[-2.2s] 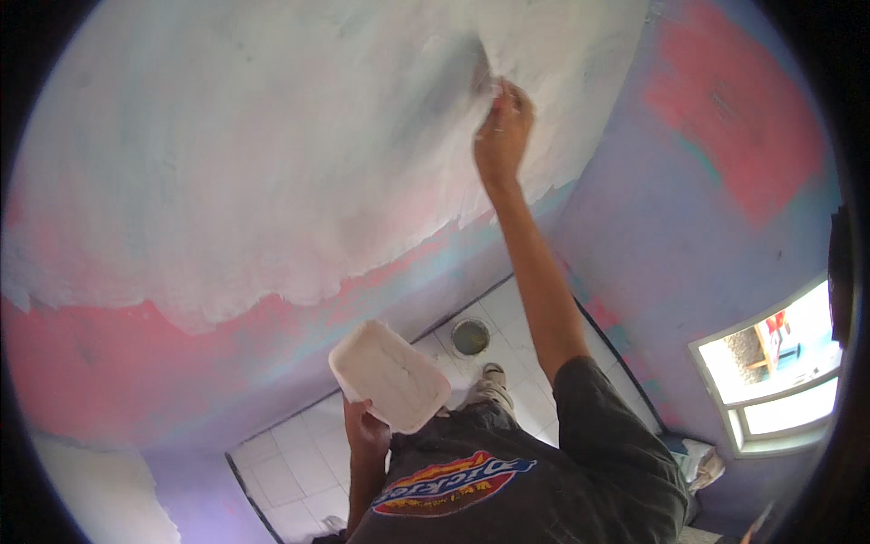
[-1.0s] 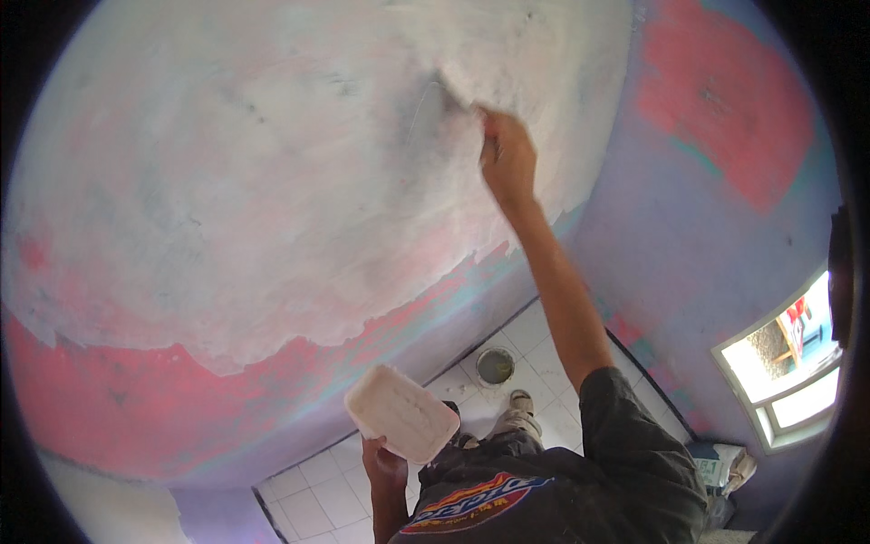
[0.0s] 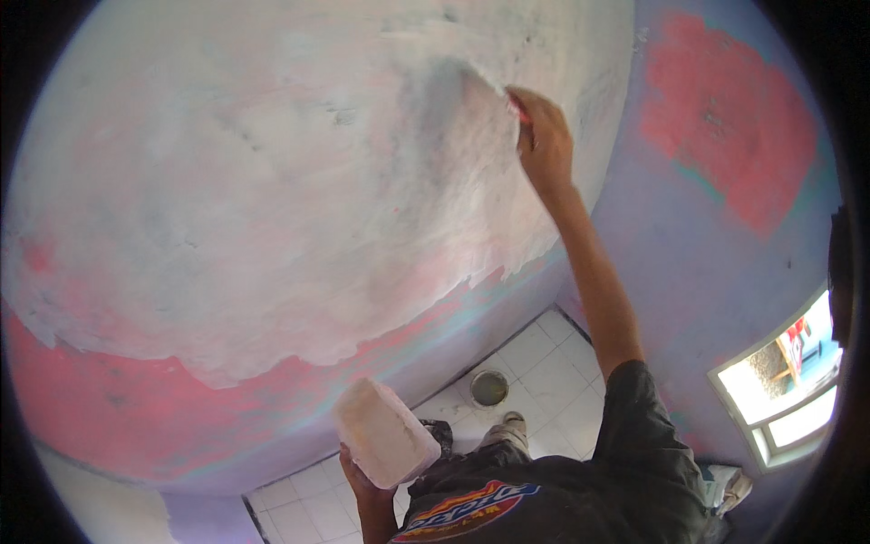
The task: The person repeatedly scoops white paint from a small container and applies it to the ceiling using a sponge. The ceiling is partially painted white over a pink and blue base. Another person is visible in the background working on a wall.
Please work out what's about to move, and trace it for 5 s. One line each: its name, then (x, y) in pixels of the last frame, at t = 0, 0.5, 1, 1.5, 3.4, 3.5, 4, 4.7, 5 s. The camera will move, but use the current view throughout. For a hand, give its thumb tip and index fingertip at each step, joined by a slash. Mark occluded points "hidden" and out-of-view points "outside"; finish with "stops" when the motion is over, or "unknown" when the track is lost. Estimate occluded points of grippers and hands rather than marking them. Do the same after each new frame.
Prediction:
pink plastic tub of white putty: (386, 432) (423, 400) (451, 413) (409, 420) (414, 460) (411, 461) (401, 457) (394, 464) (393, 462)
red plastic putty scraper: (500, 92) (490, 185) (472, 171) (468, 63) (358, 250) (347, 220) (322, 218) (267, 62) (284, 258)
left hand: (340, 441)/(364, 418) (386, 418)/(403, 394) (421, 435)/(429, 408) (381, 439)/(395, 414) (379, 484)/(396, 453) (378, 485)/(394, 454) (364, 481)/(381, 451) (359, 486)/(375, 458) (357, 484)/(372, 456)
right hand: (518, 130)/(503, 107) (513, 205)/(502, 183) (499, 202)/(483, 176) (505, 100)/(485, 81) (394, 250)/(372, 237) (390, 218)/(367, 203) (365, 220)/(340, 204) (316, 107)/(289, 85) (329, 245)/(302, 237)

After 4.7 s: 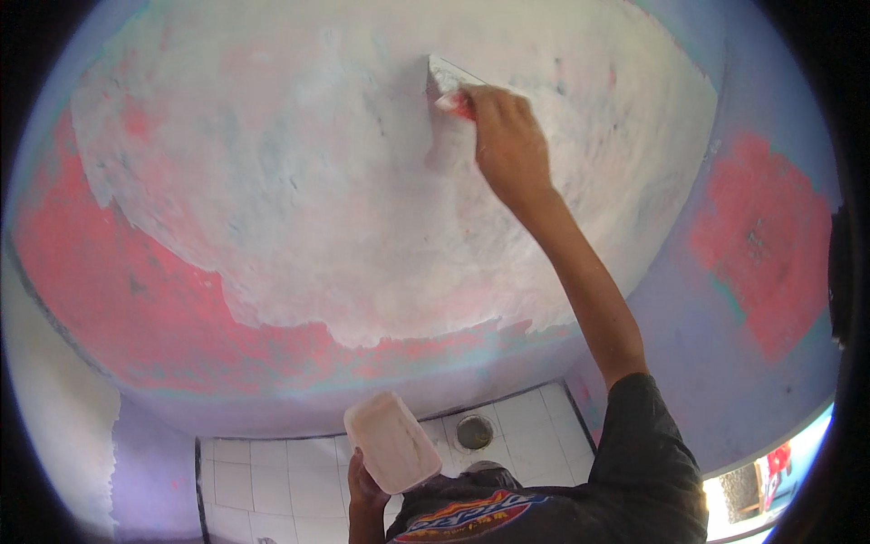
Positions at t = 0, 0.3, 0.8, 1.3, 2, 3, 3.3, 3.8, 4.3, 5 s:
pink plastic tub of white putty: (391, 442) (392, 439) (389, 435) (395, 435) (407, 419) (421, 430) (415, 428) (410, 429) (401, 427) (449, 439)
red plastic putty scraper: (453, 88) (401, 230) (387, 236) (401, 302) (426, 399) (430, 405) (425, 409) (408, 403) (416, 413) (455, 418)
left hand: (352, 448)/(376, 432) (351, 445)/(375, 428) (349, 443)/(373, 423) (361, 445)/(379, 426) (411, 442)/(382, 415) (418, 447)/(398, 421) (422, 450)/(391, 423) (420, 456)/(389, 424) (406, 449)/(379, 421) (440, 453)/(437, 424)
right hand: (475, 137)/(462, 113) (439, 236)/(421, 222) (421, 246)/(409, 228) (423, 295)/(414, 279) (435, 412)/(434, 397) (446, 415)/(436, 395) (440, 419)/(431, 401) (420, 413)/(413, 396) (437, 420)/(430, 400) (464, 427)/(464, 410)

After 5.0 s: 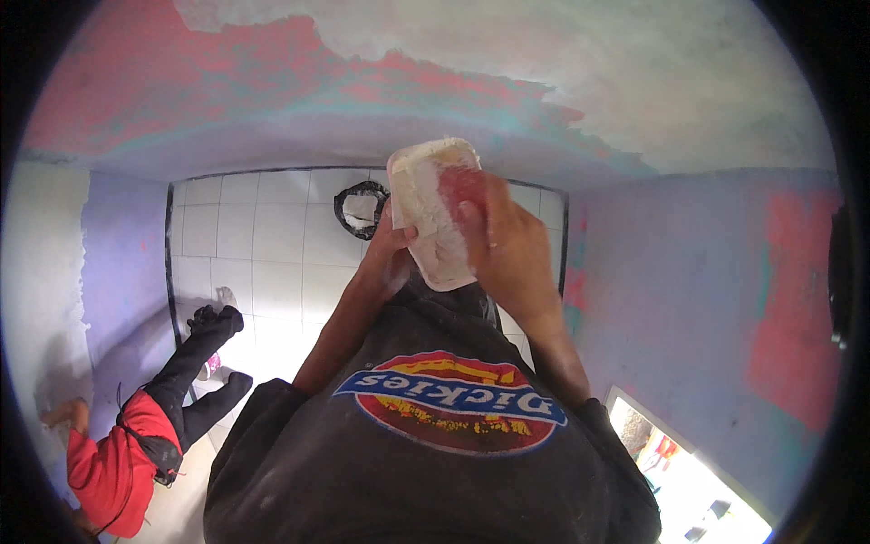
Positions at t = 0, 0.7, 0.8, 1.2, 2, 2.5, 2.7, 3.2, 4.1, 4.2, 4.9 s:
pink plastic tub of white putty: (432, 214) (433, 194) (433, 194) (432, 192) (424, 186) (426, 181) (427, 190) (424, 186) (469, 207) (473, 200) (347, 200)
red plastic putty scraper: (451, 192) (464, 179) (447, 189) (460, 177) (473, 146) (463, 149) (471, 159) (498, 178) (547, 127) (556, 136) hidden
right hand: (458, 208)/(466, 185) (457, 202)/(464, 179) (457, 197)/(465, 174) (467, 187)/(475, 161) (480, 158)/(488, 139) (466, 164)/(468, 144) (472, 172)/(480, 153) (521, 176)/(512, 168) (568, 139)/(561, 130) (574, 143)/(568, 135) unknown

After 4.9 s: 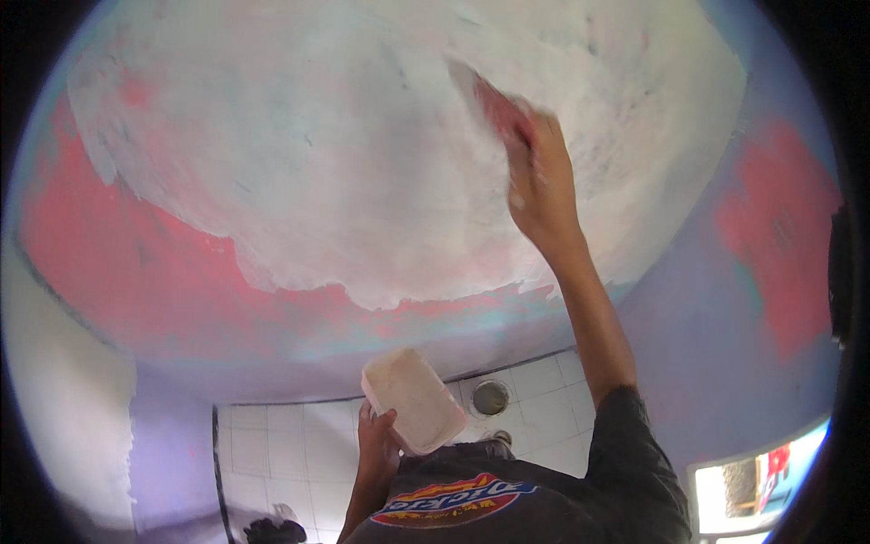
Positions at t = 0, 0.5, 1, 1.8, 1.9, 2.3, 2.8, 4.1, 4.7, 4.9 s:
pink plastic tub of white putty: (412, 400) (335, 411) (340, 419) (340, 415) (344, 413) (343, 417) (341, 411) (329, 413) stops
red plastic putty scraper: (489, 103) (395, 251) (385, 211) (402, 54) (394, 45) (407, 88) (371, 254) (405, 367) (398, 362) (380, 378)
left hand: (395, 412)/(384, 391) (311, 419)/(312, 399) (315, 422)/(325, 405) (317, 421)/(322, 403) (320, 420)/(324, 402) (321, 423)/(325, 405) (315, 418)/(328, 401) (301, 426)/(314, 402) (298, 421)/(312, 402) (303, 413)/(302, 389)
right hand: (512, 136)/(506, 107) (416, 269)/(404, 242) (422, 226)/(405, 202) (439, 97)/(415, 62) (424, 93)/(402, 58) (439, 127)/(417, 104) (386, 268)/(381, 252) (413, 375)/(410, 366) (404, 369)/(411, 359) (391, 374)/(395, 368)

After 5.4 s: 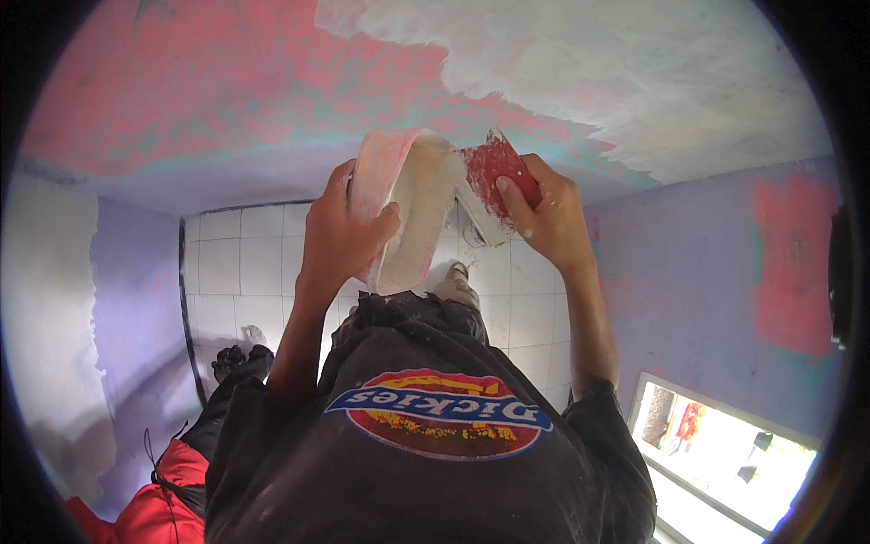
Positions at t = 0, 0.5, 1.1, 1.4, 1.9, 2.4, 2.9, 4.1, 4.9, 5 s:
pink plastic tub of white putty: (404, 211) (409, 220) (405, 187) (397, 174) (377, 203) (384, 206) (379, 220) (380, 228) (369, 235) (370, 233)
red plastic putty scraper: (489, 184) (499, 187) (467, 234) (458, 246) outside outside outside outside outside hidden
left hand: (388, 207)/(359, 163) (397, 213)/(370, 170) (388, 181)/(362, 148) (385, 171)/(351, 145) (353, 202)/(337, 186) (363, 206)/(346, 187) (361, 215)/(348, 198) (358, 225)/(348, 207) (349, 236)/(340, 220) (346, 231)/(339, 215)
right hand: (507, 184)/(511, 174) (514, 188)/(523, 183) (475, 224)/(479, 216) (471, 233)/(458, 228) outside outside outside (599, 6)/outside outside unknown

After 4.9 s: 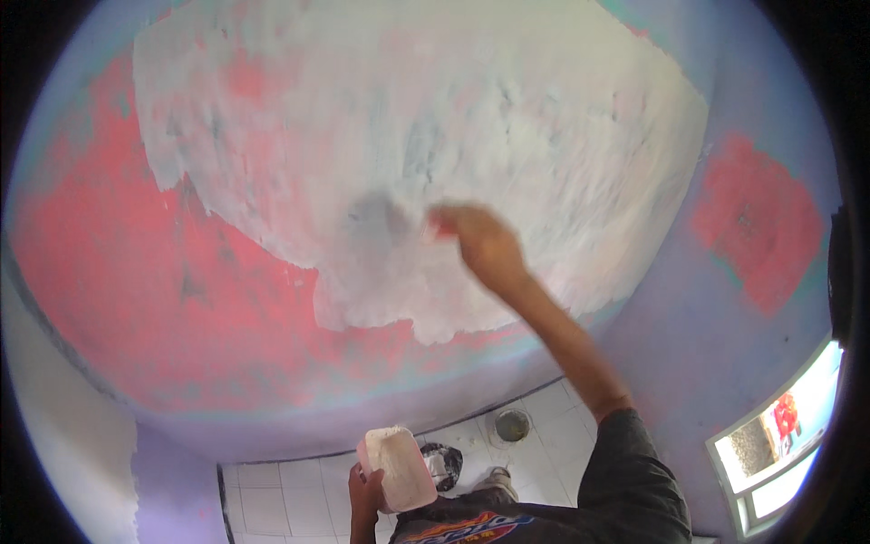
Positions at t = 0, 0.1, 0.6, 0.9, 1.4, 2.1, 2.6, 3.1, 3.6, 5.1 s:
red plastic putty scraper: (432, 218) (490, 58) (458, 132) (435, 155) (487, 27) (427, 85) (387, 149) (439, 20) outside (372, 245)
right hand: (465, 236)/(444, 221) (519, 86)/(502, 65) (493, 156)/(476, 131) (459, 194)/(446, 162) (518, 64)/(502, 48) (467, 105)/(445, 93) (410, 189)/(393, 160) (471, 52)/(456, 38) (454, 29)/(439, 18) (404, 246)/(385, 227)

